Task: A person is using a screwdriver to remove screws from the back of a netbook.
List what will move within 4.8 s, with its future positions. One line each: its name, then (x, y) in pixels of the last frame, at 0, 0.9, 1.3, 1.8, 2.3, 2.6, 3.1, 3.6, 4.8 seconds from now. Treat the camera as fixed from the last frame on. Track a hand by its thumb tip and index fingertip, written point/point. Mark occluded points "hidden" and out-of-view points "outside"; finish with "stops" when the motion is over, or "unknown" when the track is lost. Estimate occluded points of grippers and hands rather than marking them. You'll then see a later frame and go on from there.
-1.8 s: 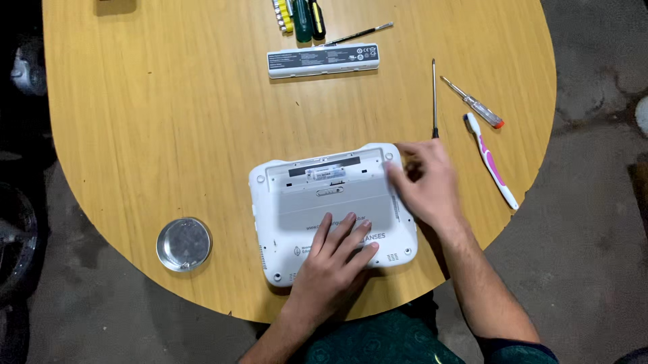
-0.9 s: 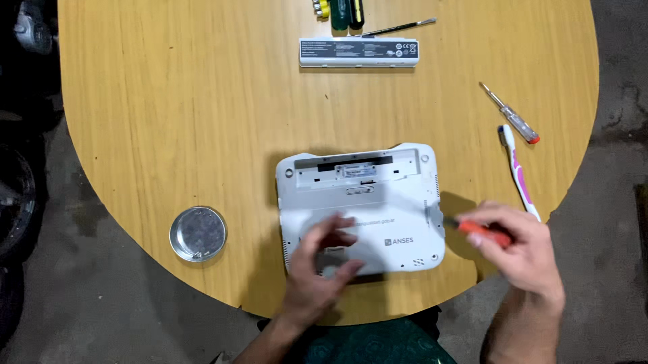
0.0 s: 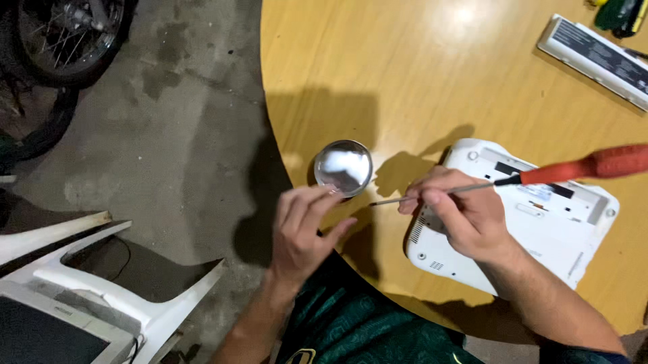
red-handled screwdriver: (526, 178) (441, 161) (446, 160) (438, 171) (438, 172) (470, 164) (525, 187) outside outside
left hand: (353, 217)/(340, 194) (336, 194)/(330, 189) (337, 195)/(330, 179) (336, 194)/(328, 178) (333, 193)/(327, 174) (339, 196)/(330, 171) (374, 209)/(360, 174) (501, 227)/(510, 213) (515, 235)/(544, 218)
right hand: (421, 193)/(406, 195) (373, 177)/(365, 187) (377, 173)/(367, 183) (370, 176)/(358, 177) (370, 177)/(358, 180) (392, 173)/(377, 174) (434, 193)/(413, 187) (574, 245)/(551, 232) (633, 278)/(612, 262)

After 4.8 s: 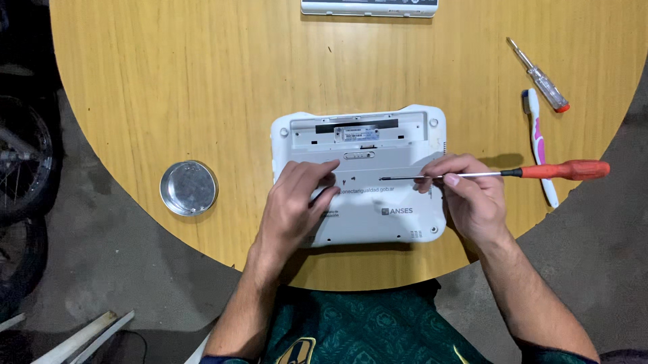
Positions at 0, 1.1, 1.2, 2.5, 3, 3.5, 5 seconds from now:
red-handled screwdriver: (518, 173) (531, 217) (539, 221) (614, 280) (546, 267) (536, 282) (513, 263)
small dark screw: hidden (387, 220) (386, 223) (458, 246) (452, 240) hidden hidden
left hand: (334, 187)/(338, 163) (383, 219)/(380, 214) (380, 216)/(380, 213) (430, 243)/(416, 197) (416, 247)/(417, 218) (550, 298)/(606, 283) (503, 262)/(471, 252)
right hand: (448, 178)/(430, 172) (459, 227)/(441, 220) (465, 229)/(446, 222) (507, 253)/(486, 247) (477, 246)/(467, 242) (466, 251)/(462, 225) (486, 255)/(514, 260)

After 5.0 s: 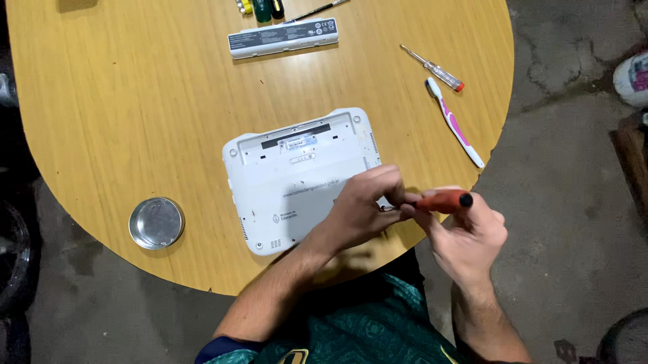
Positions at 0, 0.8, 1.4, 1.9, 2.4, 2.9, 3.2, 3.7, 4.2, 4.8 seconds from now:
red-handled screwdriver: (427, 203) (426, 209) (425, 212) (460, 207) (473, 200) (457, 207) (445, 205) (434, 203) (422, 218) (417, 216)
left hand: (420, 206)/(394, 205) (404, 212)/(392, 206) (395, 213)/(384, 209) (343, 222)/(344, 216) (321, 235)/(332, 232) (322, 237)/(332, 235) (337, 230)/(349, 221) (399, 213)/(387, 209) (400, 214)/(399, 207) (389, 207)/(379, 208)
right hand: (408, 205)/(425, 199) (404, 209)/(411, 193) (397, 209)/(404, 200) (438, 211)/(430, 175) (444, 203)/(443, 176) (430, 210)/(424, 184) (419, 209)/(412, 183) (400, 209)/(396, 187) (407, 215)/(403, 207) (400, 209)/(400, 204)

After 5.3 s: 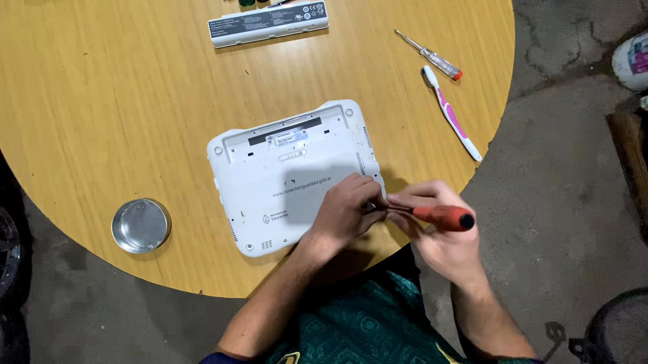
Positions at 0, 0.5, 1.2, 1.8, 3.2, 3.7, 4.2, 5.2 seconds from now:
red-handled screwdriver: (421, 212) (466, 201) (518, 191) (522, 199) (517, 203) (483, 205) (471, 195) (447, 207)
small dark screw: hidden (378, 207) (385, 221) (387, 224) (390, 215) (380, 206) stops
left hand: (388, 212)/(377, 204) (354, 209)/(360, 189) (385, 220)/(384, 212) (384, 221)/(384, 216) (372, 217)/(364, 195) (349, 209)/(350, 200) (343, 202)/(347, 197) (343, 208)/(349, 201)
right hand: (393, 210)/(397, 196) (430, 206)/(427, 183) (481, 204)/(497, 180) (487, 209)/(502, 185) (477, 210)/(493, 192) (447, 208)/(453, 189) (436, 201)/(441, 183) (413, 208)/(414, 191)

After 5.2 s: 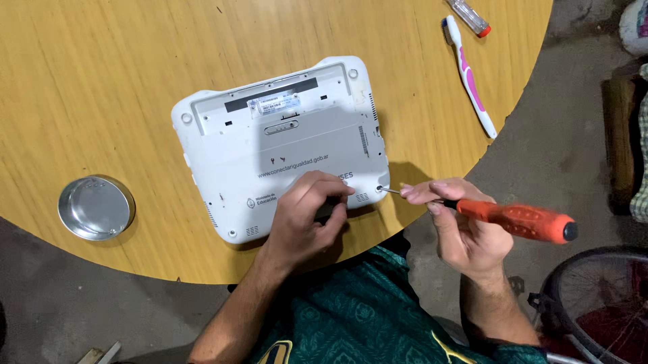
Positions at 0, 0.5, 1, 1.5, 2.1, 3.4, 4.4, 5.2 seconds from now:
red-handled screwdriver: (470, 207) (467, 203) (461, 209) (476, 213) (468, 212) (451, 212) (447, 226) (445, 200)
left hand: (342, 197)/(351, 191) (343, 200)/(351, 192) (343, 198)/(351, 191) (342, 197)/(353, 191) (342, 199)/(352, 191) (404, 202)/(405, 194) (401, 203)/(410, 218) (398, 197)/(409, 200)
right hand: (427, 204)/(432, 186) (426, 201)/(430, 188) (421, 204)/(427, 198) (430, 206)/(441, 198) (425, 203)/(433, 197) (397, 197)/(411, 196) (418, 211)/(415, 211) (406, 202)/(442, 195)

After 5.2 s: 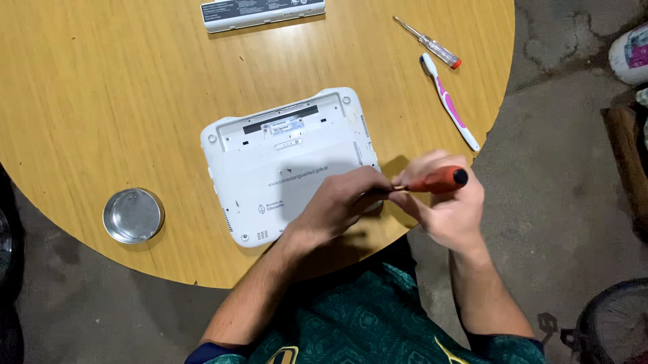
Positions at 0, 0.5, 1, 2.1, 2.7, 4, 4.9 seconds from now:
red-handled screwdriver: (420, 184) (412, 200) (421, 205) (485, 260) (538, 214) (448, 169) (388, 159)
left hand: (387, 192)/(395, 193) (383, 199)/(390, 196) (382, 200)/(376, 202) (403, 227)/(417, 219) (352, 221)/(353, 209) (287, 165)/(279, 165) (284, 164)/(282, 168)
right hand: (389, 189)/(417, 180) (388, 195)/(396, 193) (450, 229)/(458, 217) (461, 269)/(489, 239) (474, 220)/(457, 224) (393, 170)/(383, 183) (331, 157)/(328, 163)

